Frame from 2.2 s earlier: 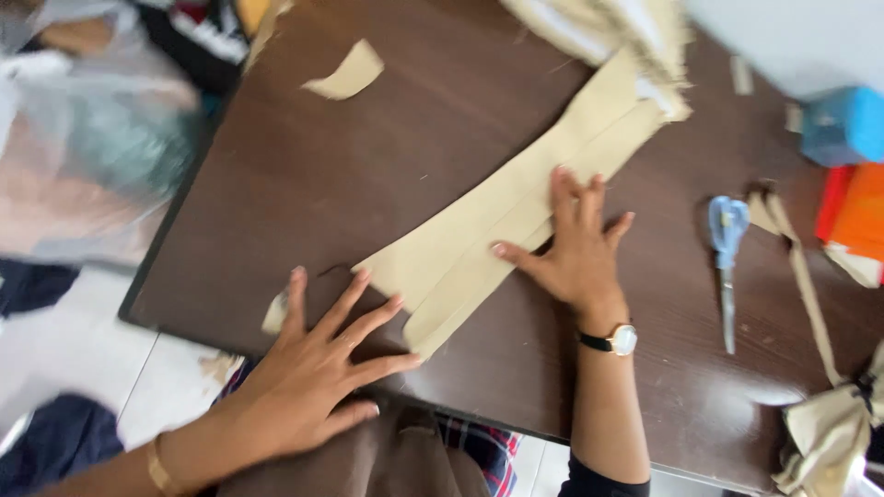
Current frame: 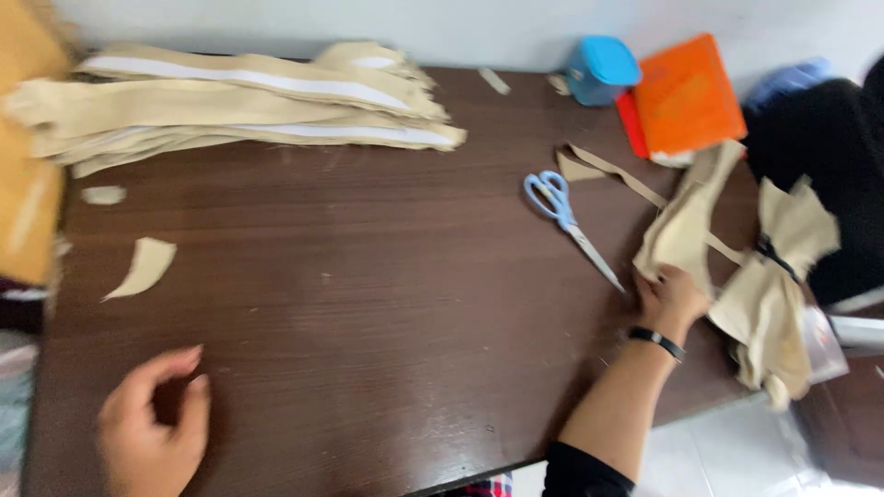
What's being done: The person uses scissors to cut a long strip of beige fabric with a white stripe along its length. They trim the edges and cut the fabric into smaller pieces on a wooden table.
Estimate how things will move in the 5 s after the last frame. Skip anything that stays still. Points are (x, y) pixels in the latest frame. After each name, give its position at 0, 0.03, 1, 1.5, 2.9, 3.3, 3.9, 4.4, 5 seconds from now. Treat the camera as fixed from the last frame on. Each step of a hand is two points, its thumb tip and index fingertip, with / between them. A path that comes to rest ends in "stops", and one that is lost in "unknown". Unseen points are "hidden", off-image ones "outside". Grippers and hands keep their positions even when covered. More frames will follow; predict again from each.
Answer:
blue-handled scissors: (572, 228) (572, 228) (462, 258) (467, 261) (468, 251) (478, 215) (427, 225) (390, 250) (462, 217)
beige fabric strip with white stripe: (256, 79) (256, 79) (256, 79) (256, 79) (237, 166) (231, 165) (247, 252) (203, 250) (238, 230)
left hand: (195, 374)/(191, 355) (202, 369)/(198, 347) (337, 115)/(333, 83) (338, 157)/(349, 124) (327, 261)/(315, 227) (290, 190)/(256, 200) (281, 265)/(229, 202) (243, 258)/(215, 203) (371, 302)/(378, 283)
right hand: (648, 268)/(680, 293) (662, 266)/(704, 298) (469, 269)/(465, 282) (452, 267)/(493, 249) (492, 294)/(488, 277) (471, 272)/(478, 261) (418, 287)/(423, 273) (374, 327)/(388, 303) (423, 285)/(444, 262)

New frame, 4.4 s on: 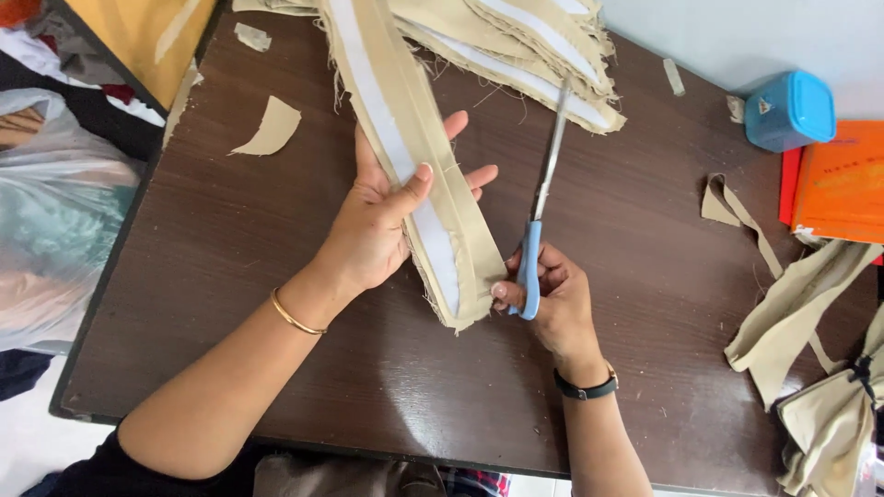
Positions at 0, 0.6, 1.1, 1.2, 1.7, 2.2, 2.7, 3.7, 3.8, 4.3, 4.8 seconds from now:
blue-handled scissors: (536, 218) (639, 218) (631, 237) (644, 237) (582, 259) (524, 252) (486, 266) (501, 274) (503, 275) (512, 276) (510, 271)
beige fabric strip with white stripe: (398, 145) (430, 136) (420, 134) (427, 140) (389, 171) (349, 172) (322, 157) (310, 153) (310, 151) (307, 145) (308, 143)
left hand: (429, 171)/(406, 94) (512, 268)/(515, 247) (506, 264)/(508, 254) (511, 264)/(498, 269) (507, 332)/(477, 307) (455, 191)/(409, 223) (439, 176)/(411, 205) (442, 196)/(396, 227) (441, 195)/(401, 225) (437, 193)/(397, 224) (434, 190)/(410, 215)
right hand: (492, 290)/(511, 271) (567, 272)/(589, 255) (538, 278)/(574, 268) (547, 281)/(586, 271) (515, 317)/(543, 298) (500, 354)/(503, 291) (459, 358)/(472, 314) (468, 331)/(493, 325) (471, 331)/(497, 328) (482, 327)/(509, 332) (481, 325)/(508, 334)

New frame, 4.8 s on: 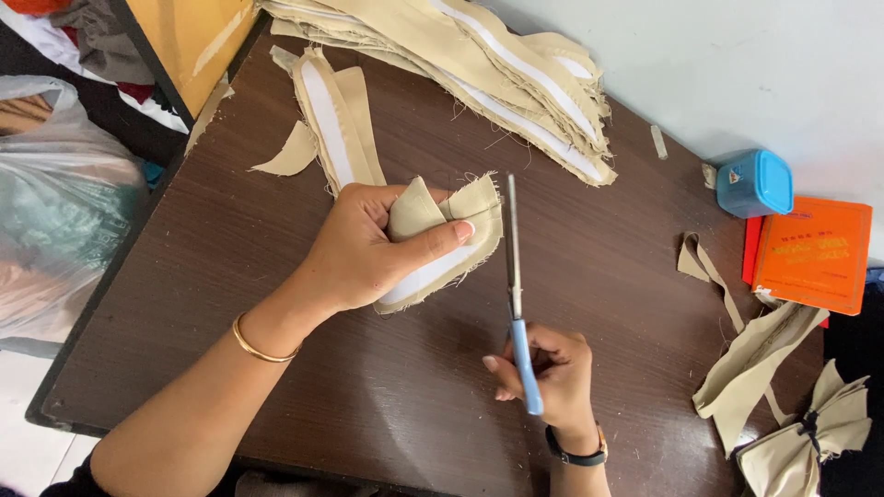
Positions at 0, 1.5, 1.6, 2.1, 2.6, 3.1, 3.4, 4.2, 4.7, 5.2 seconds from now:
blue-handled scissors: (517, 312) (601, 326) (575, 358) (606, 279) (593, 281) (759, 317) (791, 329) (617, 285) (606, 290) (562, 296)
beige fabric strip with white stripe: (359, 181) (424, 259) (421, 273) (445, 442) (457, 450) (523, 354) (524, 358) (392, 187) (399, 184) (410, 169)
left hand: (466, 234)/(442, 255) (318, 102)/(332, 90) (322, 101)/(334, 85) (497, 322)/(481, 322) (537, 328)/(552, 314) (496, 389)/(527, 292) (482, 421)/(475, 390) (526, 366)/(511, 361) (520, 303)/(520, 279) (483, 229)/(490, 172)
right hand: (485, 361)/(511, 372) (582, 404)/(593, 379) (583, 424)/(585, 393) (553, 348)/(564, 319) (533, 342)/(550, 317) (686, 330)/(708, 331) (724, 330)/(745, 335) (534, 301)/(561, 306) (522, 315)/(552, 315) (529, 382)/(518, 325)

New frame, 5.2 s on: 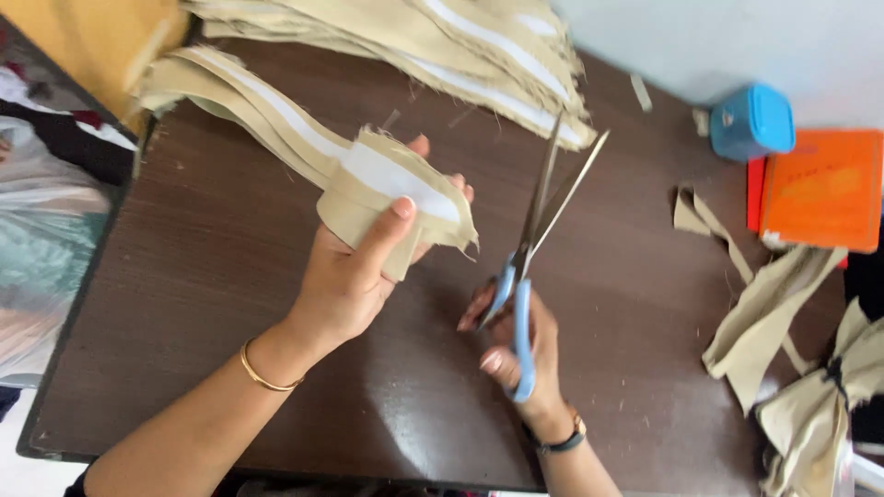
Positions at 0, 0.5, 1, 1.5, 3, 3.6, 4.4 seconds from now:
blue-handled scissors: (521, 269) (441, 310) (446, 307) (453, 324) (486, 419) (482, 423) (494, 436)
beige fabric strip with white stripe: (329, 156) (275, 149) (278, 149) (275, 151) (337, 179) (343, 180) (374, 188)
left hand: (410, 209)/(425, 148) (378, 191)/(393, 128) (386, 199)/(404, 132) (396, 212)/(416, 148) (486, 309)/(512, 261) (488, 307)/(514, 262) (488, 316)/(517, 286)
right hand: (489, 362)/(484, 305) (403, 414)/(421, 363) (405, 406)/(426, 361) (417, 420)/(430, 377) (434, 456)/(444, 473) (436, 457)/(444, 482) (450, 493)/(455, 489)

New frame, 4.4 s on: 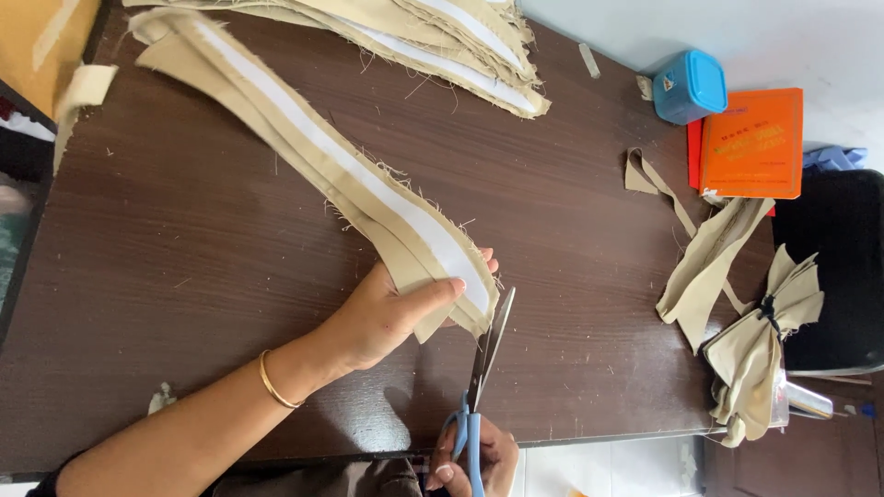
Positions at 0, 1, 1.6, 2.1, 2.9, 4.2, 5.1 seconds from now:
right hand: (437, 459)/(440, 456) (424, 444)/(432, 445) (429, 445)/(442, 455) (424, 436)/(441, 449) (430, 432)/(450, 456) (445, 441)/(462, 450) (439, 448)/(452, 451)

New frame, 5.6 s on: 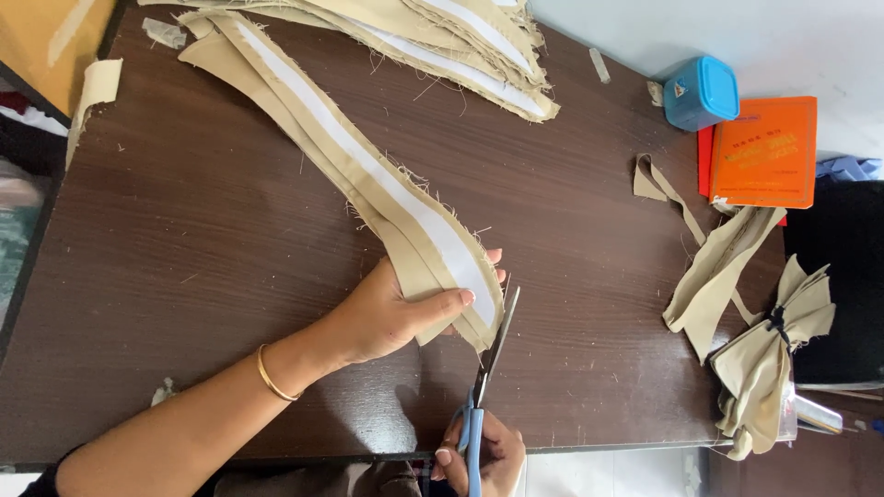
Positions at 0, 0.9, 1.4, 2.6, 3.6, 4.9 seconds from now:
blue-handled scissors: (478, 395) (479, 419) (458, 439) (452, 446) (458, 446) (457, 434)
beige fabric strip with white stripe: (352, 166) (366, 181) (338, 208) (345, 206) (351, 209) (356, 212)
left hand: (470, 296)/(496, 258) (455, 329)/(486, 277) (425, 361)/(456, 306) (417, 364)/(444, 305) (417, 371)/(446, 319) (420, 372)/(447, 308)
right hand: (432, 447)/(448, 453) (450, 491)/(459, 482) outside outside outside (425, 491)/outside

